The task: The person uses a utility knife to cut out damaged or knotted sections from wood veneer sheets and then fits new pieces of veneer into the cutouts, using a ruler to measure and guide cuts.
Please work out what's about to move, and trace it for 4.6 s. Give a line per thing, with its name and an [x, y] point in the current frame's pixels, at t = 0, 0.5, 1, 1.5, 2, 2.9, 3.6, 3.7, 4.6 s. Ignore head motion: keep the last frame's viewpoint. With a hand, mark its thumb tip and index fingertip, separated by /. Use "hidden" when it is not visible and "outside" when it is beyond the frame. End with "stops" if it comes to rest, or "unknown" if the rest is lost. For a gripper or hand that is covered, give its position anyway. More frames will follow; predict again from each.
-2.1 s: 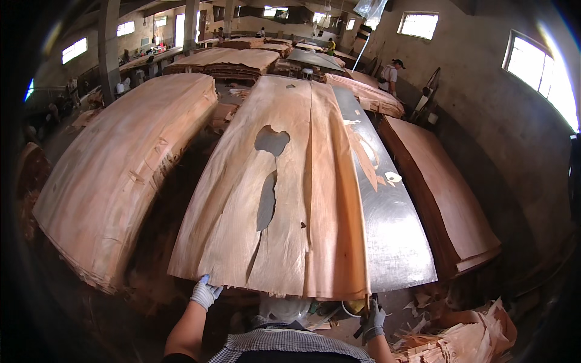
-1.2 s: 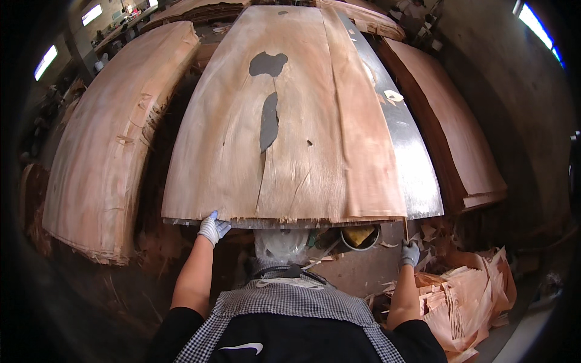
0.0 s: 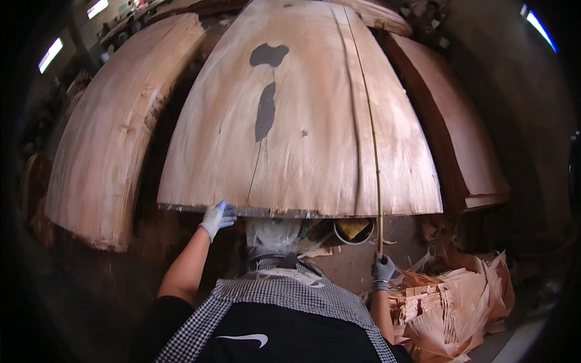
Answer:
large veneer sheet with holes: [292, 107] [271, 121] [273, 117] [274, 105] [271, 102] [284, 89] [285, 89] [278, 90] [240, 79]
long bamboo stick: [373, 136] [237, 159] [135, 196] [145, 166] [266, 233] [278, 159] [259, 133] [242, 139] hidden
left hand: [225, 200]/[232, 206] [203, 179]/[203, 175] [165, 186]/[162, 193] [199, 170]/[196, 171] [159, 152]/[173, 146] [209, 200]/[211, 203] [217, 206]/[222, 206] [210, 207]/[215, 207] [186, 183]/[202, 184]
right hand: [378, 253]/[376, 260] [312, 269]/[315, 268] [261, 290]/[264, 283] [258, 290]/[263, 284] [276, 300]/[282, 301] [278, 203]/[298, 196] [265, 203]/[277, 193] [247, 204]/[259, 195] [324, 143]/[323, 141]

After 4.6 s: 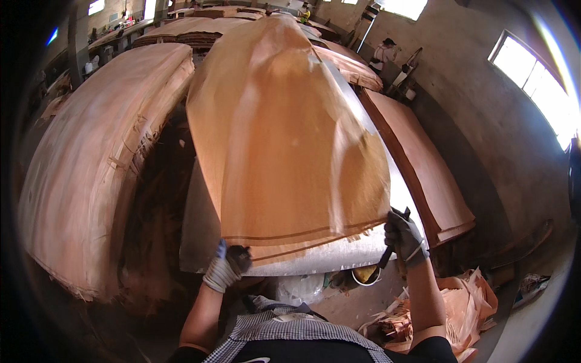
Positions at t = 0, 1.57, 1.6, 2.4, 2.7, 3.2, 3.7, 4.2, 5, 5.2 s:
large veneer sheet with holes: [286, 145] [291, 166] [289, 167] [296, 158] [302, 159] [324, 159] [333, 159] [334, 171] [312, 168] [312, 168]
long bamboo stick: hidden hidden hidden [387, 277] [350, 250] [381, 252] [398, 257] [414, 262] [344, 209] [309, 189]
left hand: [231, 248]/[248, 248] [276, 270]/[279, 273] [279, 272]/[283, 275] [277, 279]/[270, 258] [269, 280]/[261, 259] [263, 278]/[254, 258] [283, 271]/[268, 255] [279, 274]/[267, 256] [307, 282]/[306, 259] [309, 276]/[308, 255]
right hand: [392, 214]/[388, 212] [387, 239]/[387, 234] [386, 239]/[387, 235] [387, 342]/[386, 342] [359, 312]/[359, 314] [397, 261]/[398, 260] [404, 239]/[404, 240] [420, 291]/[422, 293] [372, 299]/[370, 303] [343, 280]/[342, 278]

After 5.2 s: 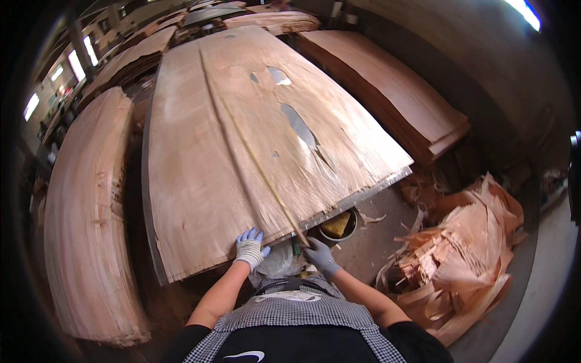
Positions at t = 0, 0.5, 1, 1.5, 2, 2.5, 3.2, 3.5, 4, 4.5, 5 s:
long bamboo stick: [254, 159] [201, 115] stops
black utility knife: hidden [337, 274] [408, 279] [479, 295] [476, 192] [464, 131] [393, 81] [370, 69] [338, 23] [310, 14] [274, 9]
veneer strip with a knot: hidden hidden [465, 278] [465, 288] [484, 175] [452, 103] [377, 43] [356, 29] [324, 19] [293, 20] [267, 19]
left hand: [268, 252]/[260, 230] [256, 242]/[247, 225] [305, 221]/[301, 208] [310, 196]/[302, 199] [452, 158]/[452, 147] [442, 103]/[443, 102] [375, 19]/[371, 18] [344, 5]/[340, 5] [292, 25]/[292, 19] [278, 33]/[271, 27] [257, 31]/[255, 33]
right hand: [301, 247]/[302, 244] [333, 274]/[329, 273] [407, 282]/[407, 276] [476, 296]/[478, 293] [480, 184]/[484, 181] [467, 124]/[461, 121] [385, 93]/[378, 93] [366, 64]/[365, 66] [338, 23]/[338, 22] [299, 15]/[299, 15] [273, 9]/[273, 9]

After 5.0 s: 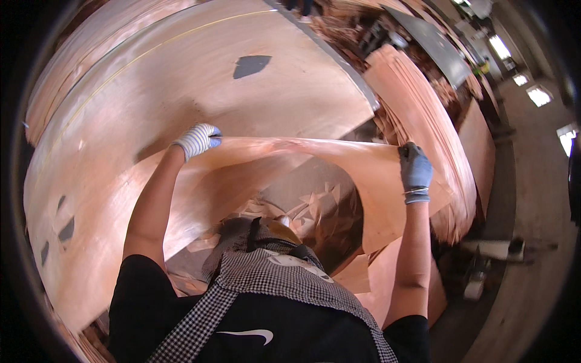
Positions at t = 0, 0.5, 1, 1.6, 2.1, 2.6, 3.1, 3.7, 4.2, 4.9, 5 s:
black utility knife: [405, 152] [402, 39] [280, 50] [254, 49] [268, 62] [228, 94] [278, 80] [193, 88] [312, 72] [277, 36] [288, 28]
veneer strip with a knot: [290, 150] [310, 78] [228, 89] [207, 85] [208, 87] [205, 89] [215, 75] [202, 86] [212, 77] [211, 85] [208, 83]
left hand: [219, 141]/[219, 137] [224, 95]/[221, 94] [122, 140]/[119, 145] [232, 81]/[222, 70] [190, 96]/[182, 89] [190, 98]/[182, 90] [240, 77]/[232, 69] [243, 76]/[234, 68] [239, 77]/[232, 68] stops
right hand: [403, 148]/[407, 149] [400, 38]/[399, 35] [278, 51]/[279, 50] [254, 49]/[253, 47] [266, 65]/[268, 66] [231, 94]/[224, 92] [286, 78]/[279, 81] [201, 81]/[201, 81] [310, 73]/[310, 70] [279, 41]/[280, 39] [287, 35]/[289, 33]

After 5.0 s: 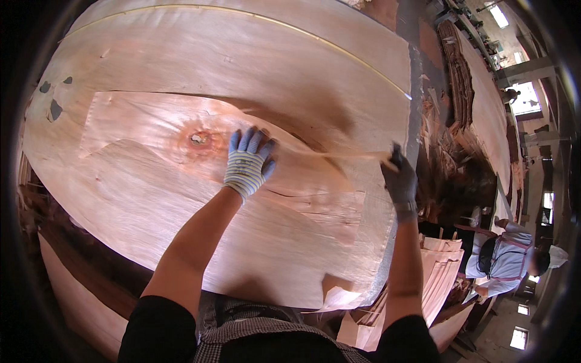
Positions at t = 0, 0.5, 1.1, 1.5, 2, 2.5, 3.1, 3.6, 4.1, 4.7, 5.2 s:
black utility knife: [396, 153] [358, 334] [329, 323] [254, 319] [192, 317] [104, 130] [125, 64] [130, 55] [114, 48] [131, 61] [136, 62]
veneer strip with a knot: [216, 143] [213, 166] [210, 203] [218, 266] [148, 258] [81, 157] [110, 76] [135, 57] [127, 48] [125, 61] [127, 63]
left hand: [270, 160]/[273, 140] [286, 183]/[289, 168] [181, 208]/[186, 202] [199, 272]/[201, 267] [92, 246]/[94, 240] [45, 147]/[48, 142] [88, 59]/[91, 50] [119, 56]/[123, 49] [106, 47]/[109, 38] [107, 60]/[111, 56] [111, 58]/[115, 54]
right hand: [383, 163]/[389, 159] [338, 336]/[346, 334] [324, 332]/[328, 321] [240, 321]/[245, 312] [191, 317]/[188, 310] [101, 142]/[107, 135] [120, 73]/[127, 68] [125, 60]/[133, 58] [112, 50]/[118, 44] [129, 63]/[133, 59] [132, 65]/[141, 59]

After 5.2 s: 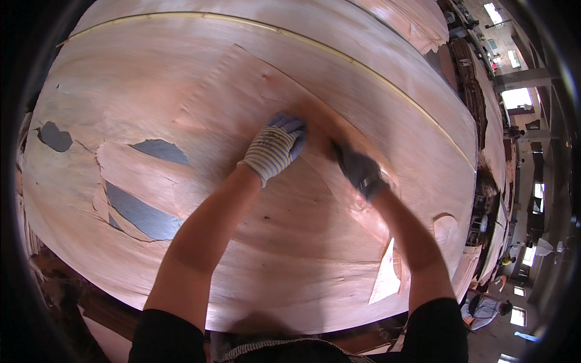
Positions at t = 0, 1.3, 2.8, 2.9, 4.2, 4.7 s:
black utility knife: [337, 150] [488, 301] [353, 170] [352, 169] [385, 206] [523, 306]
veneer strip with a knot: [318, 145] [303, 261] stops
left hand: [302, 137]/[303, 130] [453, 355]/[472, 321] [319, 164]/[328, 149] [323, 165]/[333, 151] [253, 96]/[253, 81] unknown
right hand: [338, 156]/[339, 144] [522, 284]/[517, 268] [340, 169]/[338, 174] [338, 169]/[336, 175] [373, 211]/[369, 215] [529, 301]/[525, 285]

